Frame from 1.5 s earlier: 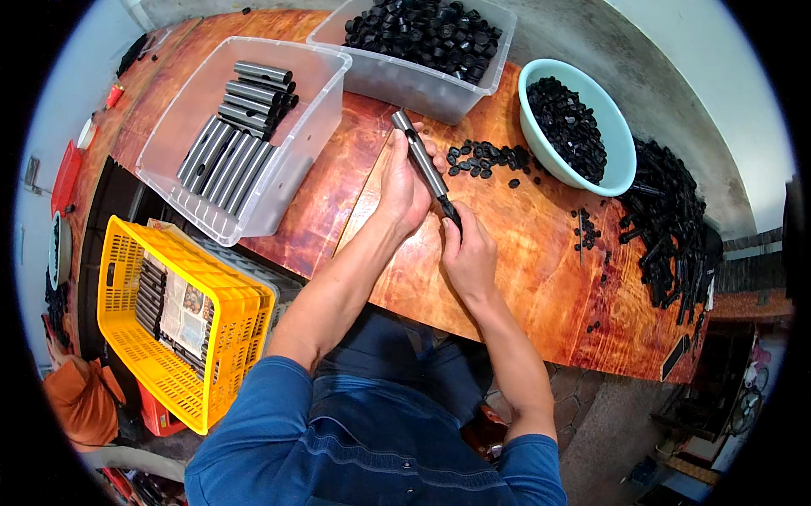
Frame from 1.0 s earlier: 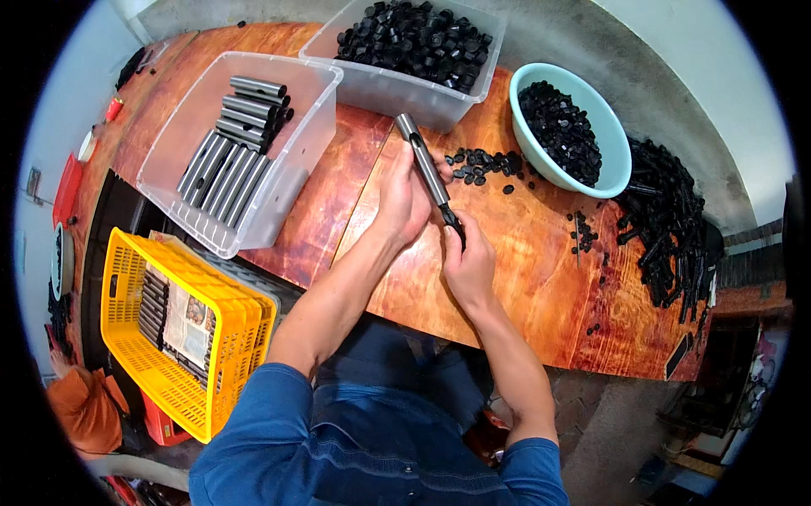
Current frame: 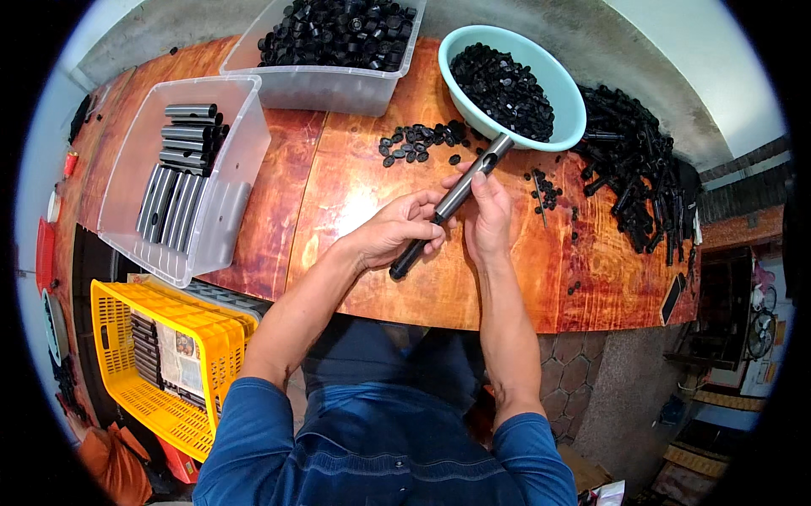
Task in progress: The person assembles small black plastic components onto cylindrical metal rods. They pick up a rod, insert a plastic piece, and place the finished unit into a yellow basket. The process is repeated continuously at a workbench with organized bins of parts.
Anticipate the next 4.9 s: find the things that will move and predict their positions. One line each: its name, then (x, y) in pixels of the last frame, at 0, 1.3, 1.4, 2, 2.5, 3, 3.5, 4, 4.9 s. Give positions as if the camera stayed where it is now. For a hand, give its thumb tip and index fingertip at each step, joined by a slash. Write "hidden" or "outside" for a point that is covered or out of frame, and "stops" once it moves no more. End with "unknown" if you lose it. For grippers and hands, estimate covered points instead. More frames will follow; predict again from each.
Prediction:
gray metal tube with oval side hole: (474, 177) (481, 169) (480, 169) (476, 170) (422, 127) (332, 172) (378, 205) (385, 226) (395, 251)
long black plastic insert: (414, 249) (420, 233) (421, 233) (416, 229) (411, 225) (385, 221) (429, 285) (433, 289) (429, 311)
left hand: (444, 225)/(454, 206) (443, 209)/(454, 212) (443, 210)/(452, 211) (438, 211)/(446, 219) (410, 173)/(425, 171) (287, 147)/(322, 143) (338, 169)/(377, 175) (341, 190)/(383, 193) (342, 199)/(392, 210)
right hand: (480, 171)/(462, 167) (479, 174)/(470, 170) (479, 174)/(469, 170) (474, 176)/(462, 173) (417, 214)/(431, 171) (391, 226)/(387, 202) (486, 295)/(501, 227) (508, 323)/(518, 259) (422, 307)/(423, 298)

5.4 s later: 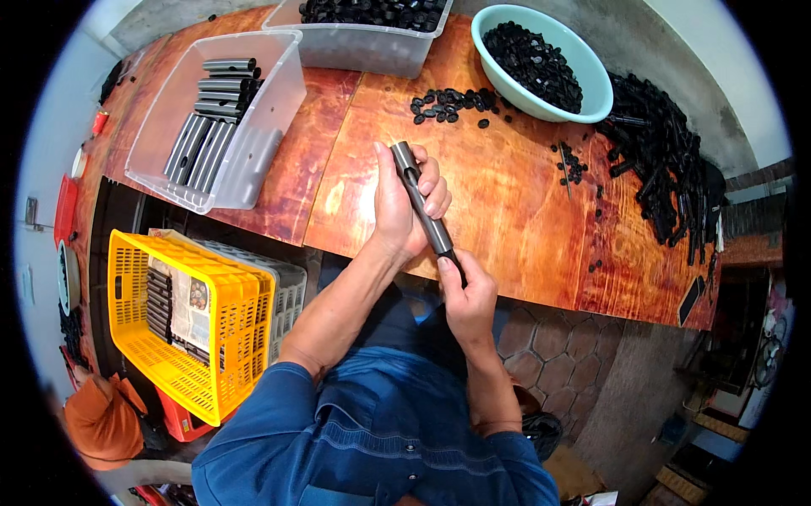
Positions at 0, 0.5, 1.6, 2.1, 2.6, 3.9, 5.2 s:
gray metal tube with oval side hole: (422, 199) (439, 215) (457, 244) (457, 239) (433, 200) (431, 194) hidden
long black plastic insert: (452, 266) (461, 279) (463, 307) (464, 279) (465, 253) (468, 240) (465, 239)
left hand: (375, 143)/(423, 157) (396, 159)/(441, 174) (421, 184)/(471, 205) (427, 177)/(471, 200) (385, 150)/(425, 156) (423, 164)/(422, 159) unknown
right hand: (441, 263)/(444, 254) (527, 292)/(528, 228) (527, 281)/(516, 226) (511, 270)/(509, 222) (463, 260)/(477, 247) (477, 237)/(465, 236) (460, 245)/(471, 228)

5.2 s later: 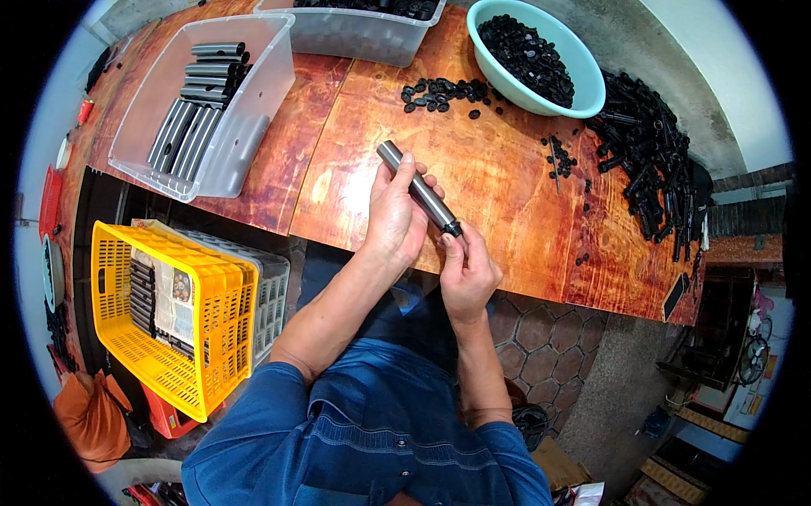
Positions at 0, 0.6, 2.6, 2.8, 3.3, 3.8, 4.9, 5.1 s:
gray metal tube with oval side hole: hidden (419, 185) (451, 186) (476, 161) (467, 178) (461, 153) (472, 144) (474, 145)
long black plastic insert: (454, 229) (454, 230) hidden hidden hidden hidden (455, 192) (456, 192)
right hand: (448, 236)/(460, 218) (448, 235)/(461, 219) (447, 196)/(467, 159) (457, 161)/(461, 133) (434, 175)/(444, 157) (454, 149)/(466, 131) (479, 123)/(467, 134) (488, 123)/(468, 128)

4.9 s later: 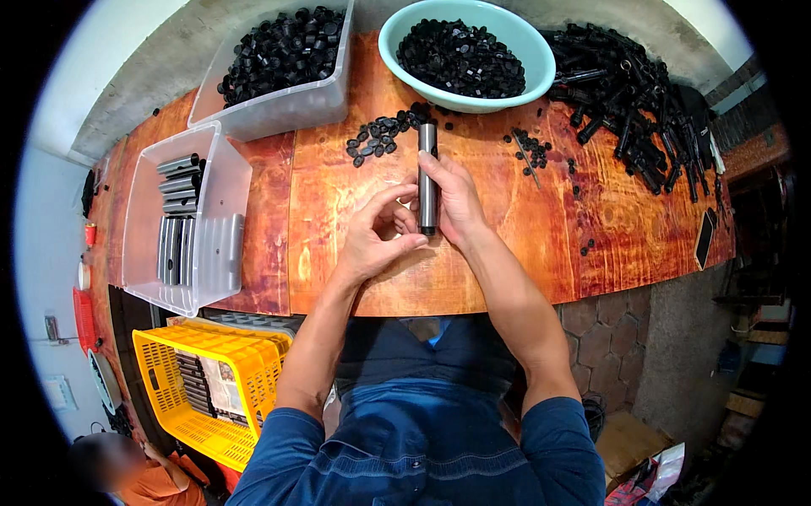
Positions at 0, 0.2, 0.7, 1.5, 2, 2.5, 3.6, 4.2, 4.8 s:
gray metal tube with oval side hole: (428, 176) (432, 175) (424, 172) (437, 160) (422, 171) (444, 172) (447, 173) (418, 170) (397, 178)
left hand: (424, 238)/(415, 187) (426, 239)/(422, 192) (418, 228)/(412, 189) (401, 205)/(404, 196) (452, 177)/(436, 139) (474, 173)/(459, 179) (333, 13)/(329, 6) (290, 57)/(289, 48) (335, 148)/(338, 133)
right hand: (426, 153)/(421, 166) (436, 148)/(421, 159) (435, 150)/(410, 159) (415, 177)/(435, 160) (412, 185)/(419, 169) (416, 189)/(428, 169) (423, 179)/(440, 174) (407, 179)/(426, 177) (397, 192)/(408, 172)

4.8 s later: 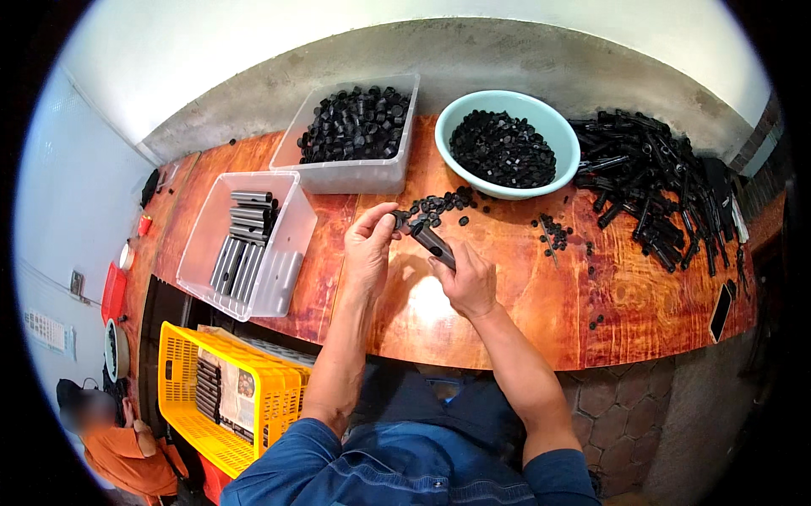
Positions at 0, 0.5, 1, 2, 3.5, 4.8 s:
gray metal tube with oval side hole: (437, 248) (429, 255) (431, 259) (425, 259) (427, 261) (439, 242)
round black plastic end cap: (399, 219) (406, 237) (409, 239) (404, 241) (405, 240) (425, 214)
left hand: (391, 216)/(394, 204) (401, 222)/(416, 222) (408, 224)/(428, 221) (402, 230)/(413, 228) (403, 229)/(415, 226) (418, 215)/(438, 211)
right hand: (436, 259)/(447, 244) (433, 263)/(442, 247) (426, 273)/(433, 259) (422, 273)/(434, 258) (420, 274)/(429, 267) (436, 258)/(438, 251)

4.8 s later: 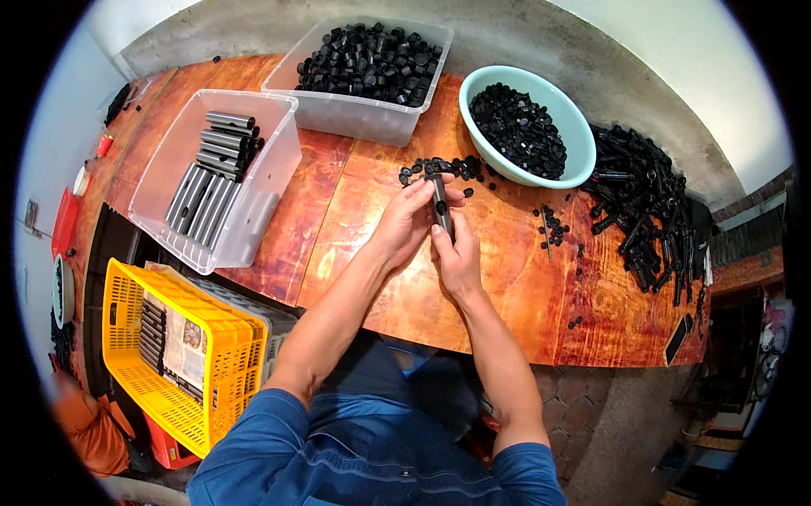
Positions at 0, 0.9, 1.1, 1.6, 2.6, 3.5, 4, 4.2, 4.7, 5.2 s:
gray metal tube with oval side hole: (442, 210) (404, 198) (406, 200) (421, 221) (425, 223) (431, 222) (428, 225) (435, 232) (433, 234) (436, 247)
long black plastic insert: hidden (413, 243) (411, 247) (410, 267) (416, 270) (421, 268) (416, 272) (418, 279) stops
small black oval button: (468, 192) (468, 192) (465, 192) (448, 205) (453, 198) hidden hidden hidden hidden hidden
left hand: (429, 177)/(448, 177) (386, 161)/(409, 155) (400, 169)/(418, 158) (443, 203)/(444, 185) (422, 182)/(445, 185) (439, 193)/(449, 188) (438, 197)/(447, 192) (449, 205)/(457, 195) (447, 202)/(453, 206) (462, 232)/(460, 202)
right hand: (434, 226)/(435, 219) (467, 208)/(480, 192) (464, 196)/(469, 184) (450, 202)/(447, 197) (450, 212)/(456, 195) (440, 216)/(448, 200) (450, 207)/(457, 196) (458, 201)/(463, 193) (457, 200)/(456, 194) (456, 205)/(457, 198)

